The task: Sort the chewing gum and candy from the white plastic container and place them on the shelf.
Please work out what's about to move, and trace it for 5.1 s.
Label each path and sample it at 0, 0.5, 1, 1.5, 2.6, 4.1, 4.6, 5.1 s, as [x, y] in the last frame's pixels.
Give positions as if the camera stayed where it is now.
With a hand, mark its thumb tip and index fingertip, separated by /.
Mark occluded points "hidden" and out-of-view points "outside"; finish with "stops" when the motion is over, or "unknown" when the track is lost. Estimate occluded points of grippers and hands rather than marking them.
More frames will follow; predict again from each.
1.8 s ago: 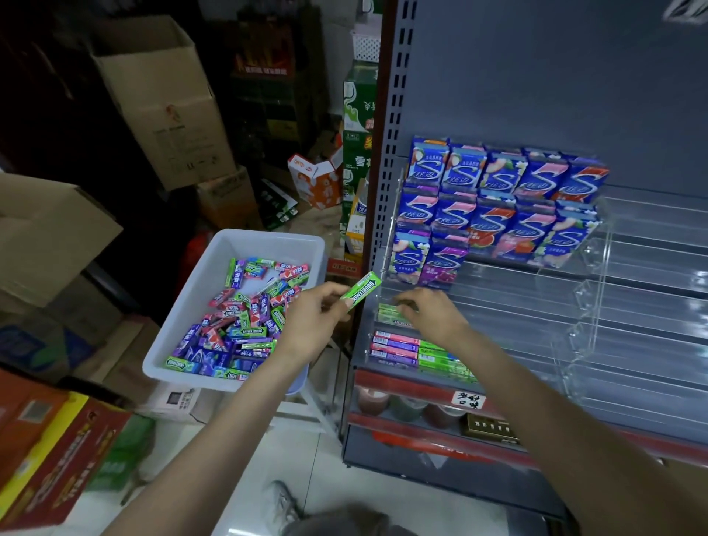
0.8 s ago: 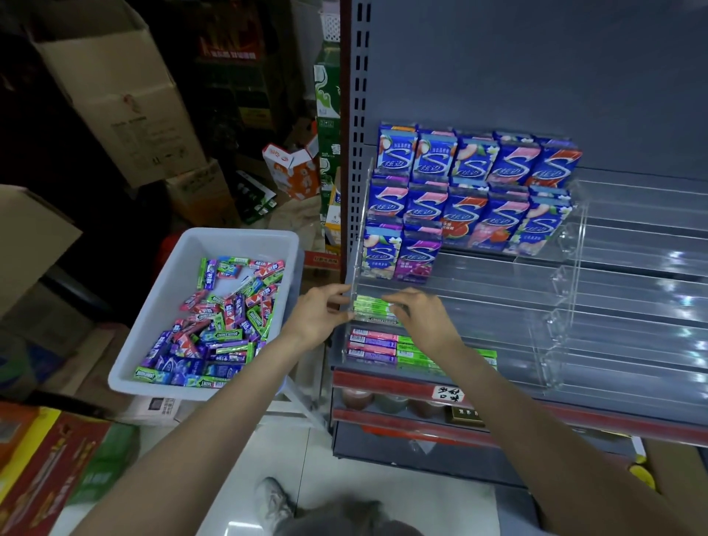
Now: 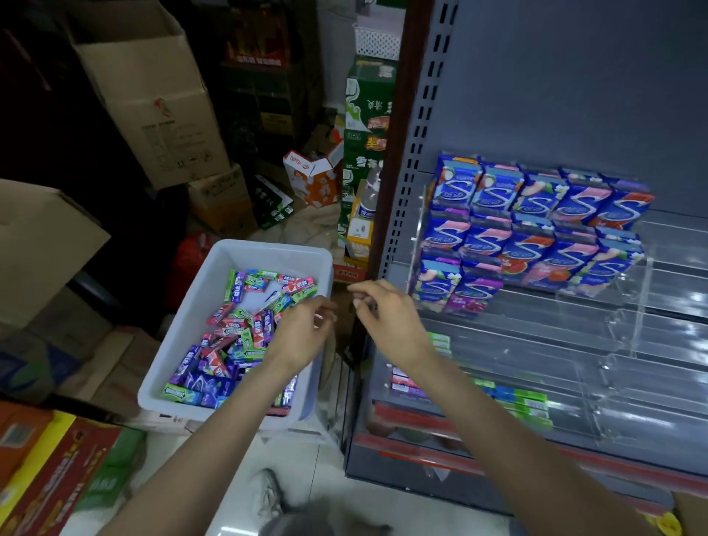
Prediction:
green Doublemint gum pack: hidden hidden hidden hidden [281, 267] [456, 310] [432, 318] [431, 328]
green Doublemint gum pack: hidden hidden hidden hidden [242, 266] [417, 334] [412, 337] [424, 344]
green Doublemint gum pack: hidden hidden hidden hidden [245, 260] [383, 309] [382, 313] [393, 319]
left hand: [328, 316]/[335, 307] [244, 297]/[246, 283] [255, 299]/[266, 294] [265, 301]/[263, 292] [258, 271]/[238, 271] [406, 315]/[404, 309] [403, 320]/[403, 314] [414, 327]/[416, 319]
right hand: [359, 299]/[348, 284] [271, 299]/[281, 281] [294, 301]/[291, 279] [290, 301]/[291, 290] [267, 266]/[271, 264] [458, 316]/[453, 302] [433, 320]/[426, 306] [449, 339]/[448, 330]

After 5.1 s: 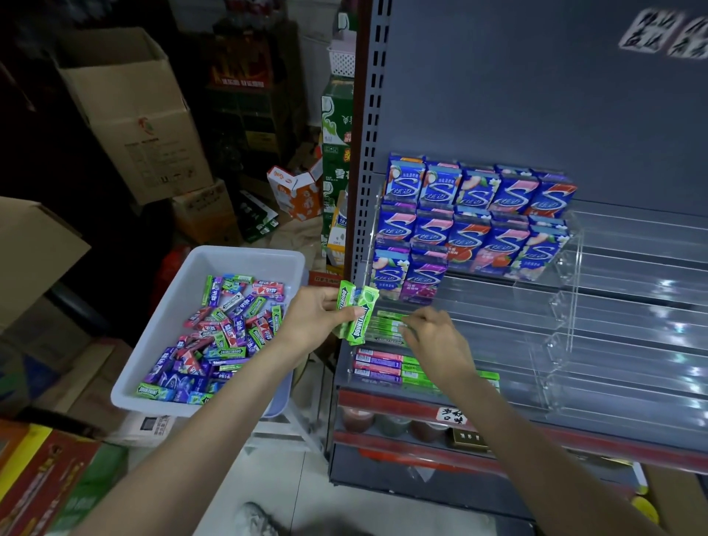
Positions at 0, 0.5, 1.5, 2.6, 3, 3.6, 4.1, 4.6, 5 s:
green Doublemint gum pack: [362, 315] [366, 318] [418, 342] [429, 344] stops
green and blue gum pack: hidden hidden [385, 316] [425, 319] [437, 328] [424, 336] [427, 332] [431, 336] [431, 336]
green Doublemint gum pack: [345, 302] [350, 303] [373, 302] [401, 304] [388, 306] [394, 314] [392, 314] [414, 317] [421, 314]
left hand: [365, 308]/[365, 301] [369, 312]/[370, 303] [392, 308]/[389, 300] [422, 314]/[409, 316] [409, 307]/[402, 312] [396, 315]/[400, 303] [396, 312]/[397, 282] [410, 309]/[398, 300] [401, 315]/[394, 300]
right hand: [402, 322]/[405, 316] [393, 311]/[387, 296] [438, 338]/[428, 332] [441, 309]/[439, 302] [457, 326]/[449, 316] [420, 342]/[416, 325] [421, 341]/[417, 317] [423, 343]/[418, 325] [438, 319]/[439, 331]

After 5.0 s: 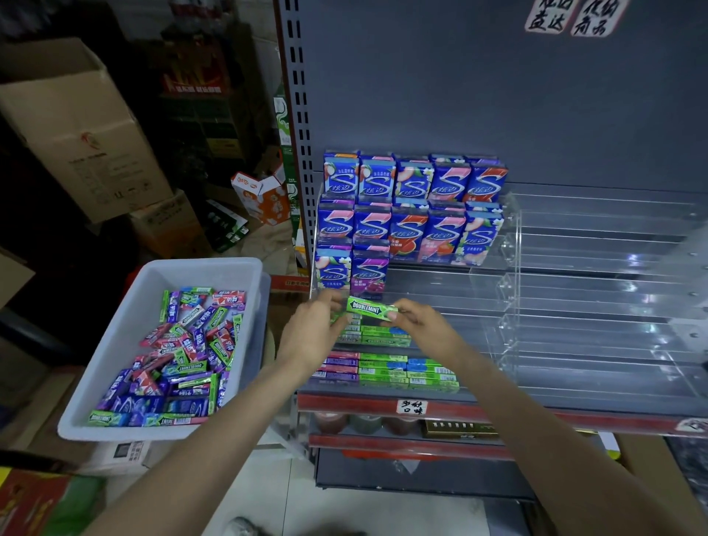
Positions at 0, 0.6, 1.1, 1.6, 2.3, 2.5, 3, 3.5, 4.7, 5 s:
green Doublemint gum pack: [372, 309] [385, 316] [381, 323] [377, 324] [386, 322] stops
green and blue gum pack: hidden hidden hidden hidden hidden hidden hidden hidden [146, 249] [210, 255]
green Doublemint gum pack: hidden hidden hidden hidden hidden hidden hidden [189, 307] [169, 271] [240, 275]
left hand: [349, 312]/[343, 298] [361, 343]/[371, 316] [362, 341]/[368, 317] [354, 325]/[359, 304] [164, 307]/[164, 298] [168, 316]/[166, 299] [190, 333]/[190, 308] [187, 313]/[192, 297] [172, 280]/[172, 273] [246, 286]/[242, 274]
right hand: [386, 313]/[389, 325] [404, 313]/[403, 317] [410, 328]/[395, 314] [395, 326]/[381, 311] [202, 298]/[205, 294] [203, 308]/[211, 293] [211, 322]/[219, 298] [194, 303]/[190, 299] [193, 282]/[193, 265] [261, 286]/[258, 271]

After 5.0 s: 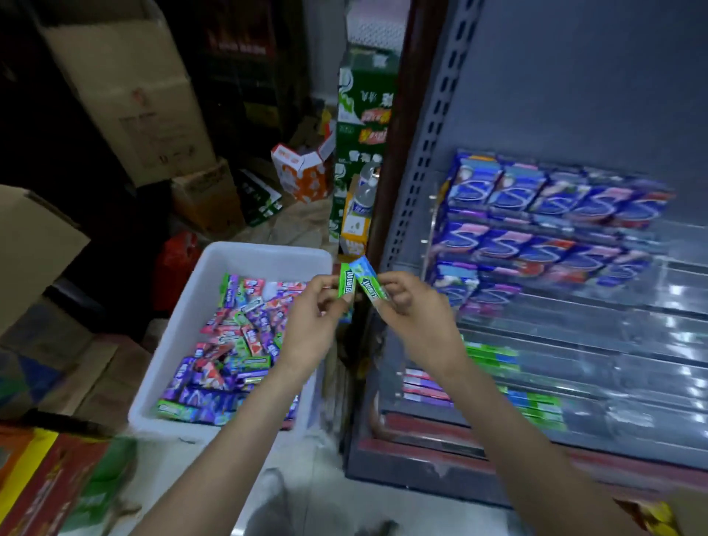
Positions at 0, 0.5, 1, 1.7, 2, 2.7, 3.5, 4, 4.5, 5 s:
green and blue gum pack: [368, 281] [512, 335] [487, 338] stops
green Doublemint gum pack: [346, 284] [456, 317] [462, 330] [479, 337] [510, 358] [546, 373] stops
left hand: [350, 297]/[351, 284] [455, 322]/[454, 312] [461, 335]/[459, 322] [477, 345]/[478, 331] [503, 362]/[509, 345] [489, 376]/[502, 347] [481, 354]/[482, 332] [252, 319]/[248, 303] [239, 310]/[223, 285] [233, 303]/[243, 289]
right hand: [373, 301]/[369, 283] [527, 344]/[519, 331] [523, 371]/[508, 346] [520, 350]/[511, 344] [537, 359]/[527, 331] [572, 374]/[558, 365] [516, 354]/[503, 337] [294, 306]/[288, 294] [242, 303]/[247, 285] [250, 293]/[254, 293]

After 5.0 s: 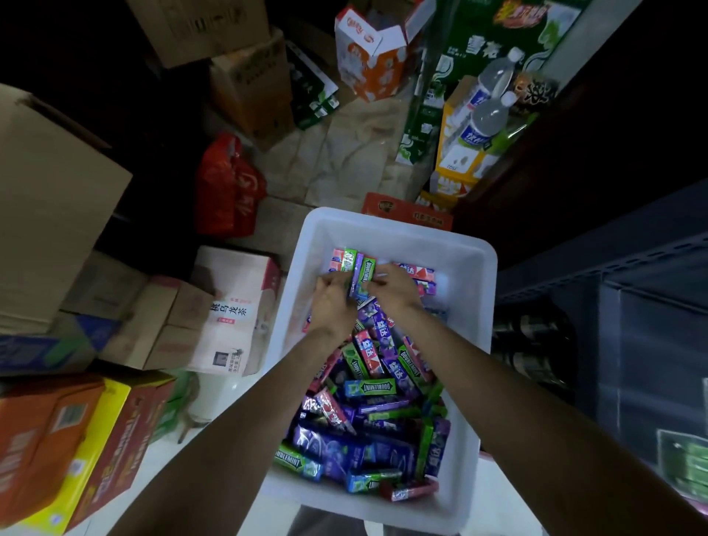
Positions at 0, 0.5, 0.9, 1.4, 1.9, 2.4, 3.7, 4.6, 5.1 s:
green and blue gum pack: hidden [372, 274] [385, 275] [530, 344] outside outside outside stops
green Doublemint gum pack: [348, 262] [358, 272] [355, 275] [526, 339] outside outside outside outside outside
left hand: [342, 297]/[350, 273] [356, 284]/[353, 269] [358, 279]/[353, 283] [490, 342]/[501, 308] outside outside outside outside [544, 477]/[541, 445]
right hand: [364, 283]/[364, 279] [363, 284]/[369, 278] [391, 282]/[381, 273] [536, 349]/[519, 325] outside outside outside outside [679, 502]/[633, 465]

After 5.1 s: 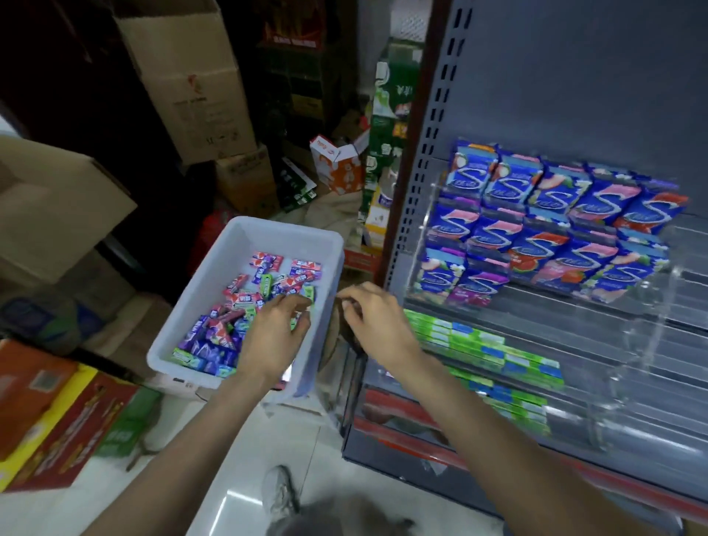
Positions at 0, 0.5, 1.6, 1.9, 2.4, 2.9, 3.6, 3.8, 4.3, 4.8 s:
green Doublemint gum pack: hidden hidden [287, 300] [282, 303] [280, 307] [269, 269] [472, 305] [546, 340] [539, 348] [524, 352]
bunch of green gum packs: hidden hidden [269, 289] [246, 282] [244, 299] [253, 285] [433, 316] [492, 339] [494, 345] [495, 348]
left hand: [303, 314]/[309, 302] [251, 302]/[257, 280] [265, 299]/[264, 285] [256, 289]/[251, 275] [248, 305]/[249, 286] [250, 278]/[246, 271] [449, 302]/[421, 305] [500, 326]/[466, 330] [496, 333]/[484, 344] [512, 337]/[480, 334]
right hand: [347, 299]/[338, 293] [281, 303]/[294, 280] [287, 307]/[296, 298] [280, 308]/[287, 298] [281, 311]/[284, 303] [260, 278]/[263, 276] [474, 310]/[465, 305] [556, 352]/[553, 340] [574, 360]/[552, 339] [547, 364]/[532, 344]

